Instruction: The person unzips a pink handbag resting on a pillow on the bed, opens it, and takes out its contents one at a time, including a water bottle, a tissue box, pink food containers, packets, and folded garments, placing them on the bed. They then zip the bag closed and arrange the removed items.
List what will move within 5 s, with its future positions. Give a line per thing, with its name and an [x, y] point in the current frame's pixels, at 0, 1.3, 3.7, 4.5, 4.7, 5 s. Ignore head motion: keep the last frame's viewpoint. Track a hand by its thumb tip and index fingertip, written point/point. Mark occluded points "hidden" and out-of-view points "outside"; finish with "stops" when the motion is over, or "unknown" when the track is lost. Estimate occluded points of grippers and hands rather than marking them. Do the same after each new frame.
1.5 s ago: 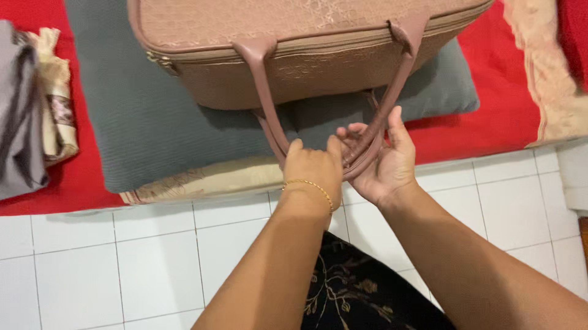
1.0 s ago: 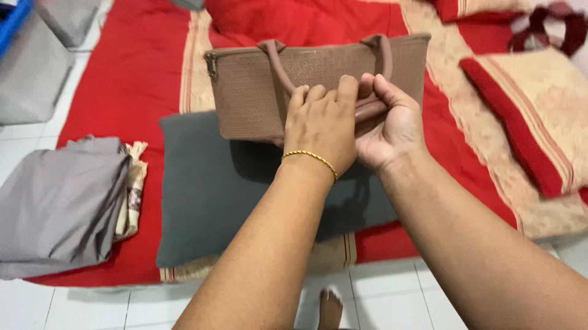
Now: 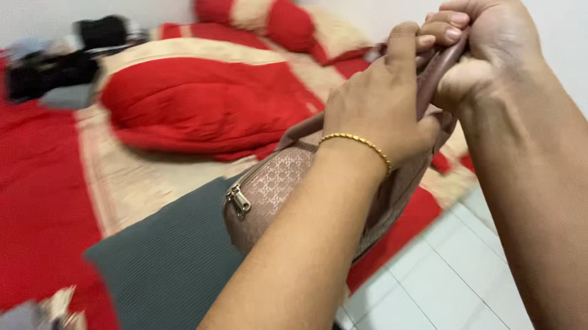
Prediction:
pink handbag: [322, 183] outside [237, 134] [248, 196] [259, 200] [259, 203]
left hand: [436, 123]/[404, 41] outside [290, 214]/[264, 160] [229, 280]/[216, 284] [232, 286]/[214, 292] [213, 290]/[173, 283]
right hand: [447, 6]/[470, 20] outside unknown

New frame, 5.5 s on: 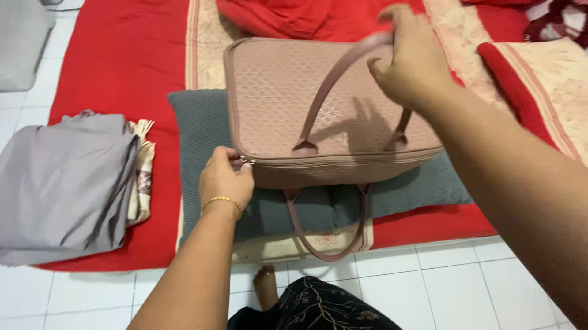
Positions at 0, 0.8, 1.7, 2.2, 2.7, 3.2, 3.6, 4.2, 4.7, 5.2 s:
pink handbag: [331, 112] [337, 109] [334, 111] [341, 116] [338, 123] [332, 126] [301, 131] [291, 124] [292, 135] [296, 137]
left hand: [247, 164]/[236, 157] [245, 163]/[241, 159] [244, 157]/[238, 158] [245, 142]/[239, 130] [357, 180]/[354, 156] [352, 179]/[332, 159] [401, 193]/[386, 161] [378, 183]/[354, 170] [380, 193]/[361, 179] [370, 191]/[366, 182]
right hand: [372, 62]/[385, 16] [277, 185]/[269, 165] [283, 188]/[283, 183] [365, 190]/[371, 180] [380, 189]/[385, 179] [434, 186]/[436, 185] [407, 192]/[410, 186] [399, 117]/[402, 115] [377, 64]/[378, 65] [355, 60]/[344, 56]

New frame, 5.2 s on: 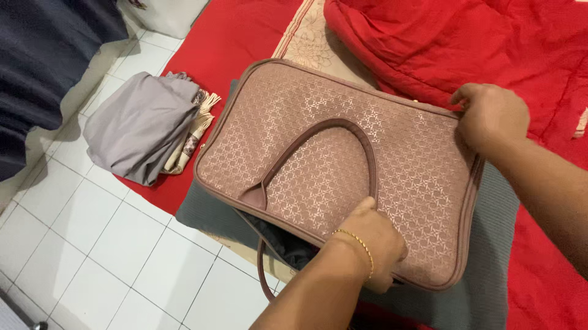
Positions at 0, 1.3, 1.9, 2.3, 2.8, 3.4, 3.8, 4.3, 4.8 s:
pink handbag: [340, 174] [398, 187] [393, 195] [388, 206] [383, 207] [378, 212] [382, 217] [357, 206] [340, 207]
left hand: [378, 282]/[385, 267] [275, 167]/[274, 157] [288, 177]/[288, 162] [292, 192]/[296, 184] [307, 164]/[308, 153] [341, 99]/[338, 85] [364, 99]/[361, 93] [354, 171]/[368, 160] [372, 84]/[367, 86]
right hand: [468, 112]/[455, 102] [291, 219]/[296, 186] [292, 229]/[298, 206] [279, 224]/[284, 198] [280, 236]/[284, 223] [263, 269]/[270, 251] [250, 264]/[258, 246] [263, 273]/[280, 244] [348, 218]/[380, 189]

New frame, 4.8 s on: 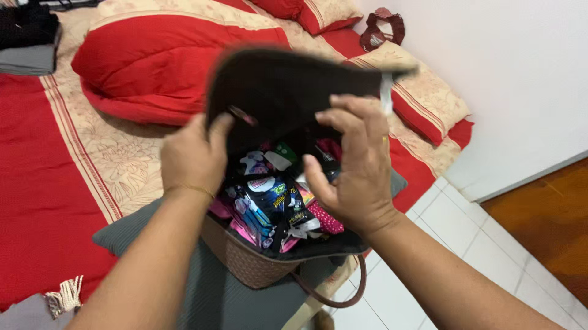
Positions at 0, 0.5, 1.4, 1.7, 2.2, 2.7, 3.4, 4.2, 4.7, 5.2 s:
pink handbag: [285, 188] [264, 182] [265, 186] [257, 184] stops
dark water bottle with blue lid: hidden [307, 149] [307, 149] [307, 149] [307, 149] [307, 149] [288, 160] [337, 117] [367, 103] [358, 123]
left hand: [224, 120]/[212, 128] [222, 206]/[173, 184] [319, 254]/[298, 245] [285, 199]/[268, 184] [250, 189]/[221, 186] [230, 189]/[207, 191] [265, 188]/[250, 185] [322, 136]/[311, 143] [353, 112]/[328, 128] [356, 143]/[333, 143]
right hand: [313, 163]/[321, 128] [347, 219]/[335, 192] [319, 205]/[321, 197] [286, 183]/[271, 156] [256, 188]/[246, 176] [242, 195]/[230, 179] [287, 206]/[292, 155] [336, 173]/[332, 133] [373, 143]/[366, 127] [367, 144]/[364, 132]

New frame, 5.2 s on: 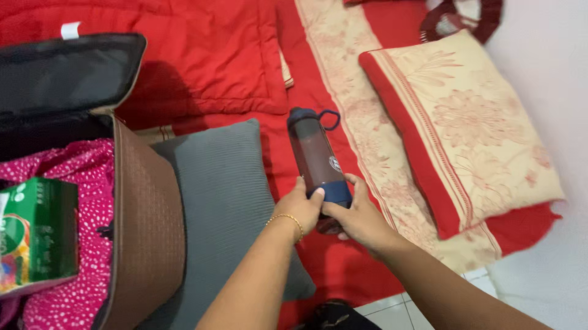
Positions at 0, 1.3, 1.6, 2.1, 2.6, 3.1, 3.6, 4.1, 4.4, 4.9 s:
dark water bottle with blue lid: [318, 167] [314, 178] stops
green tissue box: [35, 234] [35, 234] [35, 234] [72, 203] [82, 205] [61, 181] [295, 132] [382, 145] [377, 142] [360, 146]
left hand: [320, 192]/[298, 176] [205, 154]/[206, 146] [79, 217]/[58, 213] [99, 249]/[85, 233] [110, 245]/[96, 235] [81, 201]/[108, 179] [263, 134]/[246, 119] [345, 148]/[325, 144] [334, 157]/[318, 158] [313, 158]/[302, 158]
right hand: [323, 205]/[347, 177] [252, 157]/[255, 114] [143, 178]/[141, 121] [127, 214]/[146, 195] [113, 214]/[131, 217] [130, 201]/[134, 182] [316, 131]/[296, 130] [381, 147]/[370, 145] [378, 144]/[364, 144] [350, 157]/[347, 158]

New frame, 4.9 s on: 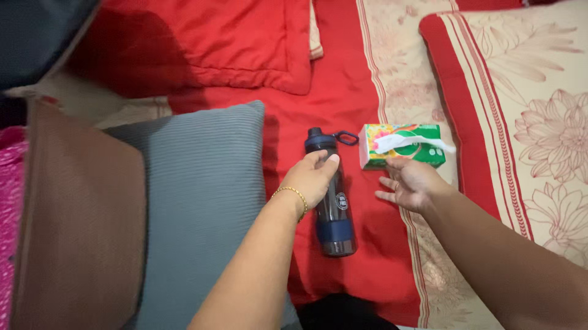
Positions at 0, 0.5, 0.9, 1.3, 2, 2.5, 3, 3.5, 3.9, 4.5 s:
black sanitary pad packet: outside outside outside outside outside [228, 165] [428, 243] [418, 222] [407, 232] [407, 232]
left hand: [335, 157]/[323, 153] [187, 141]/[192, 124] outside outside outside [222, 184]/[224, 167] [395, 230]/[377, 230] [394, 236]/[381, 224] [384, 227]/[374, 202] [8, 152]/[1, 130]
right hand: [386, 158]/[383, 156] [260, 116]/[264, 102] [68, 185]/[86, 158] [21, 227]/[59, 213] outside/[54, 150] [280, 181]/[345, 172] [450, 258]/[476, 252] [434, 259]/[443, 241] [404, 244]/[401, 218] [119, 163]/[109, 142]

